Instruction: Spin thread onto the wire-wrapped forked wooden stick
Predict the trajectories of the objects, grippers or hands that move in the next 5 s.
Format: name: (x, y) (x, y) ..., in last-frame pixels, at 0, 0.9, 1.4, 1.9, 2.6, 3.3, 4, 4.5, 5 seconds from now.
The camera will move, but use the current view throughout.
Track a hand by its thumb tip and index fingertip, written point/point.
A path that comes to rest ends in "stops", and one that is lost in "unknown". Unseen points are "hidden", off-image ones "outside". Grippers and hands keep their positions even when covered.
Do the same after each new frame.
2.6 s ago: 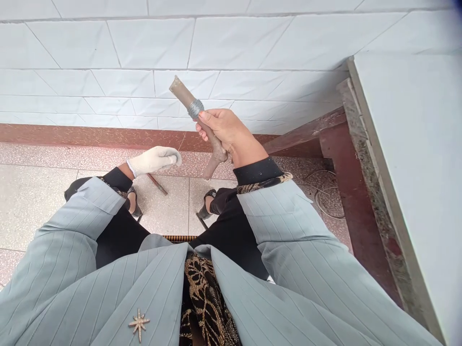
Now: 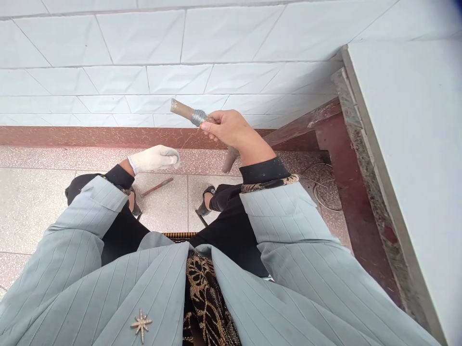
wire-wrapped forked wooden stick: (206, 123) (200, 126) (190, 157) (202, 123) (188, 163) (209, 120) (189, 178) (205, 129) (191, 173)
thin reddish-brown spool stick: (157, 187) (158, 188) (161, 191) (163, 192) (169, 193) (168, 192) (173, 190) (171, 189) (173, 186)
right hand: (196, 127)/(205, 130) (187, 127)/(198, 134) (189, 162)/(193, 163) (190, 123)/(199, 133) (189, 170)/(191, 171) (193, 119)/(201, 130) (189, 183)/(194, 180) (198, 134)/(200, 136) (193, 178)/(196, 180)

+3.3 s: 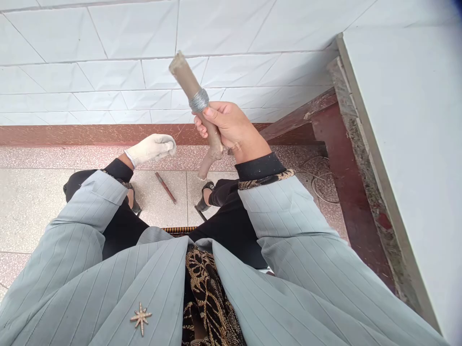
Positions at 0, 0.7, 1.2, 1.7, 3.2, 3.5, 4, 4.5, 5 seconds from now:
wire-wrapped forked wooden stick: (204, 112) (186, 172) (201, 123) (188, 168) (185, 172) (200, 124) (190, 168) (197, 121) (193, 173)
thin reddish-brown spool stick: (166, 187) (171, 186) (169, 184) (171, 182) (174, 177) (173, 178) (171, 177) (173, 179) (157, 182)
left hand: (176, 146)/(172, 153) (173, 156)/(169, 159) (175, 161)/(170, 165) (170, 155)/(168, 159) (165, 145)/(165, 151) (177, 153)/(171, 159) (173, 157)/(170, 160) (183, 156)/(175, 163) (177, 158)/(171, 162)
right hand: (188, 112)/(197, 123) (186, 178)/(192, 175) (195, 128)/(197, 130) (191, 173)/(194, 175) (188, 179)/(190, 179) (193, 128)/(198, 132) (195, 170)/(196, 172) (192, 124)/(195, 127) (195, 176)/(196, 175)

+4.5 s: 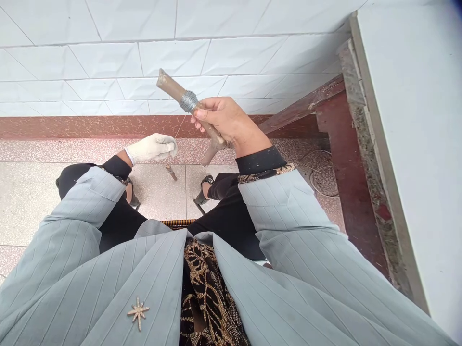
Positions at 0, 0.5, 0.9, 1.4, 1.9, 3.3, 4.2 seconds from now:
wire-wrapped forked wooden stick: (196, 111) (192, 165) (197, 114) (188, 166) (194, 124) (190, 135) (198, 113)
thin reddish-brown spool stick: (171, 172) (155, 174) (149, 175) (160, 174) (161, 172) (154, 163) (164, 174)
left hand: (182, 148)/(174, 156) (175, 150)/(169, 154) (179, 153)/(173, 158) (172, 149)/(169, 152) (179, 151)/(173, 156) (174, 146)/(172, 152) (182, 144)/(180, 146)
right hand: (191, 113)/(194, 117) (194, 168)/(195, 168) (190, 120)/(195, 122) (192, 174)/(196, 173) (193, 132)/(196, 133) (183, 145)/(183, 145) (191, 120)/(197, 123)

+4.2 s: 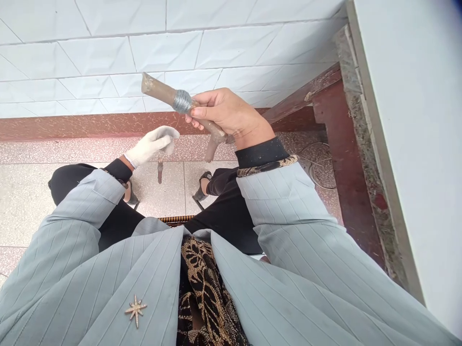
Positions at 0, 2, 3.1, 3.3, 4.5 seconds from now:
wire-wrapped forked wooden stick: (191, 108) (189, 118) (204, 100) (205, 93) (188, 142)
thin reddish-brown spool stick: (160, 171) (173, 153) (152, 148) (158, 152) (149, 173)
left hand: (177, 140)/(175, 143) (174, 164)/(182, 147) (154, 112)/(162, 123) (161, 143)/(163, 130) (167, 152)/(169, 155)
right hand: (184, 115)/(190, 118) (188, 123)/(180, 131) (198, 102)/(194, 107) (203, 96)/(196, 100) (190, 147)/(193, 148)

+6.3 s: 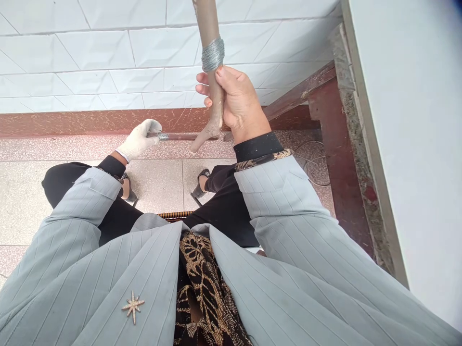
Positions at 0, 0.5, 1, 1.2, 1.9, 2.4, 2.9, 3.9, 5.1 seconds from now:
wire-wrapped forked wooden stick: (214, 70) (198, 87) (183, 101) (185, 98) (203, 84) (226, 58) (313, 49) (293, 56) (190, 131)
thin reddish-brown spool stick: (180, 136) (162, 145) (170, 171) (166, 170) (172, 163) (176, 158) (172, 137) hidden (142, 168)
left hand: (157, 141)/(160, 131) (143, 142)/(145, 139) (173, 148)/(176, 142) (163, 164)/(167, 154) unknown
right hand: (215, 73)/(209, 72) (191, 91)/(188, 92) (179, 102)/(173, 103) (183, 103)/(175, 103) (202, 89)/(185, 86) (228, 61)/(202, 63) (321, 47)/(310, 38) (299, 57)/(280, 52) (188, 139)/(190, 140)

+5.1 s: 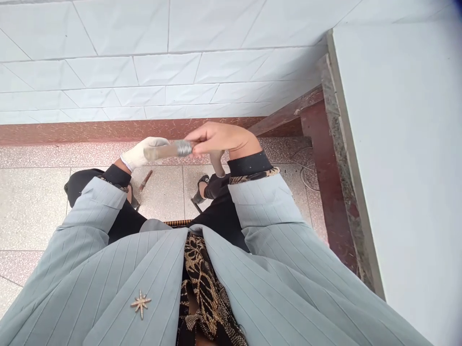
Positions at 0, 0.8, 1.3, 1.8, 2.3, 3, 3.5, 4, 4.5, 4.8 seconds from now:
wire-wrapped forked wooden stick: (191, 148) (196, 108) (185, 136) (194, 156) (187, 135) (211, 90) (208, 94) (212, 101) (178, 127) (184, 119)
thin reddish-brown spool stick: (146, 180) (161, 173) (164, 161) (162, 177) (162, 159) (161, 148) (151, 145) (151, 145) (165, 163) (175, 159)
left hand: (170, 148)/(167, 153) (172, 151)/(171, 157) (172, 143)/(165, 150) (173, 154)/(169, 158) (175, 147)/(178, 150) (164, 125)/(177, 127) (141, 114)/(162, 124) (158, 140)/(157, 124) (175, 156)/(180, 144) (172, 136)/(172, 142)
right hand: (189, 156)/(191, 156) (190, 113)/(193, 118) (182, 149)/(176, 145) (193, 158)/(194, 158) (193, 139)/(175, 140) (205, 89)/(190, 101) (205, 96)/(196, 106) (211, 108)/(203, 111) (175, 128)/(173, 132) (178, 117)/(175, 123)

